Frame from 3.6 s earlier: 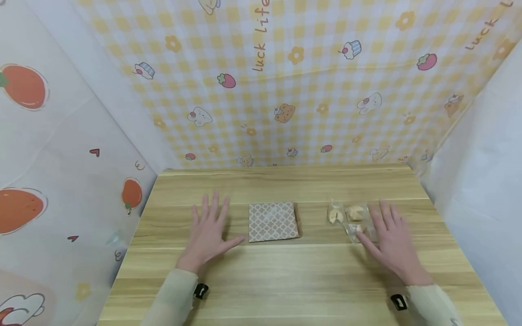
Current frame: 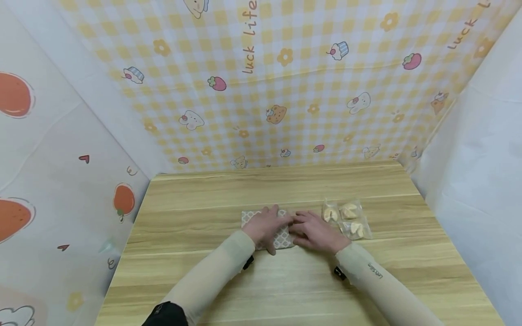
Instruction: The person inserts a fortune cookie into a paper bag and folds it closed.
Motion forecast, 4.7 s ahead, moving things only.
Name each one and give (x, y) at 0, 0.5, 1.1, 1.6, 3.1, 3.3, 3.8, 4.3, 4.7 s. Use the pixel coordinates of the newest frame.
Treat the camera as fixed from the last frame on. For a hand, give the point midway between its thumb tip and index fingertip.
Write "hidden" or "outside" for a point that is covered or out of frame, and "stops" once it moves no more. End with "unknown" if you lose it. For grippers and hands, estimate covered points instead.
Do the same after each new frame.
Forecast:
left hand: (283, 239) (284, 239) (281, 241) (279, 241) (279, 227) (277, 226) (269, 232) (265, 232) (265, 232)

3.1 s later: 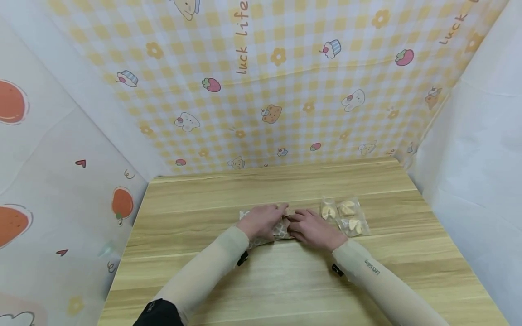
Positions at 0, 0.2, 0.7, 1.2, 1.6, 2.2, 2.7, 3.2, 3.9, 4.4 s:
wrapped fortune cookie: (329, 211) (329, 211) (329, 211) (329, 211) (329, 211) (329, 211) (324, 210) (318, 209) (313, 211) (303, 212)
left hand: (277, 226) (275, 225) (267, 232) (263, 232) stops
right hand: (287, 235) (287, 235) (287, 235) (287, 235) (288, 232) (321, 208) (322, 213) (314, 211) (311, 211) (299, 214)

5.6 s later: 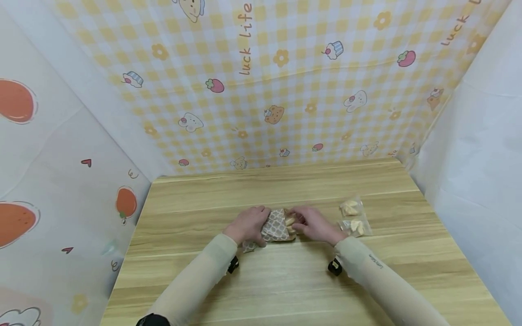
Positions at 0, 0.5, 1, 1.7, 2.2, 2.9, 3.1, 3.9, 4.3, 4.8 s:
right hand: (287, 223) (282, 224) (284, 226) (281, 225) (281, 227) (280, 233) (276, 233) (274, 230) (275, 235) (274, 237)

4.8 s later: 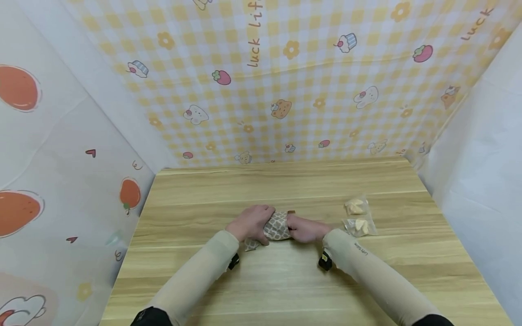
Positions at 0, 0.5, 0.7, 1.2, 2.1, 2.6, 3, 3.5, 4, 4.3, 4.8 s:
wrapped fortune cookie: (361, 226) (361, 226) (361, 226) (361, 226) (356, 225) (359, 227) (359, 226) (343, 221) (321, 219) (311, 219) (299, 221)
right hand: (277, 234) (277, 234) (280, 234) (288, 223) (346, 225) (361, 229) (359, 230) (341, 224) (321, 220) (310, 221) (298, 223)

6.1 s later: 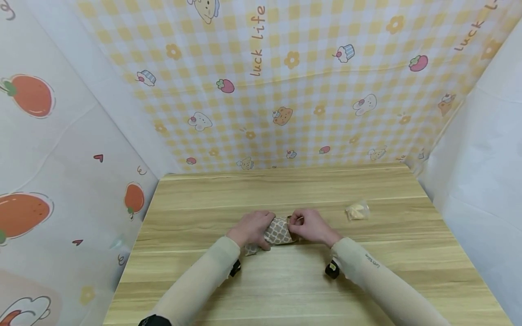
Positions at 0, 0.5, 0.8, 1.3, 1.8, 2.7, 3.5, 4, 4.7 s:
right hand: (288, 229) (284, 230) (283, 232) (281, 235) (281, 236) (280, 232) (278, 236) (278, 234) (279, 239)

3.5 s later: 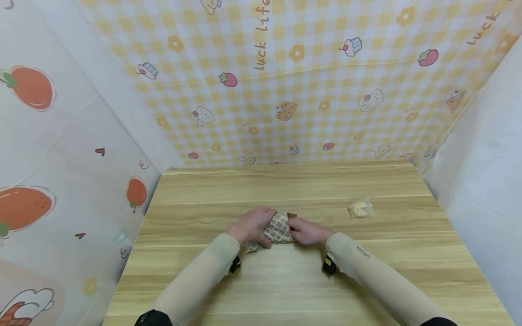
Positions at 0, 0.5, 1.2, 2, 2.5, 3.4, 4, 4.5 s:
right hand: (280, 233) (279, 231) (281, 236) (279, 230) (307, 217) (354, 209) (359, 210) (356, 212)

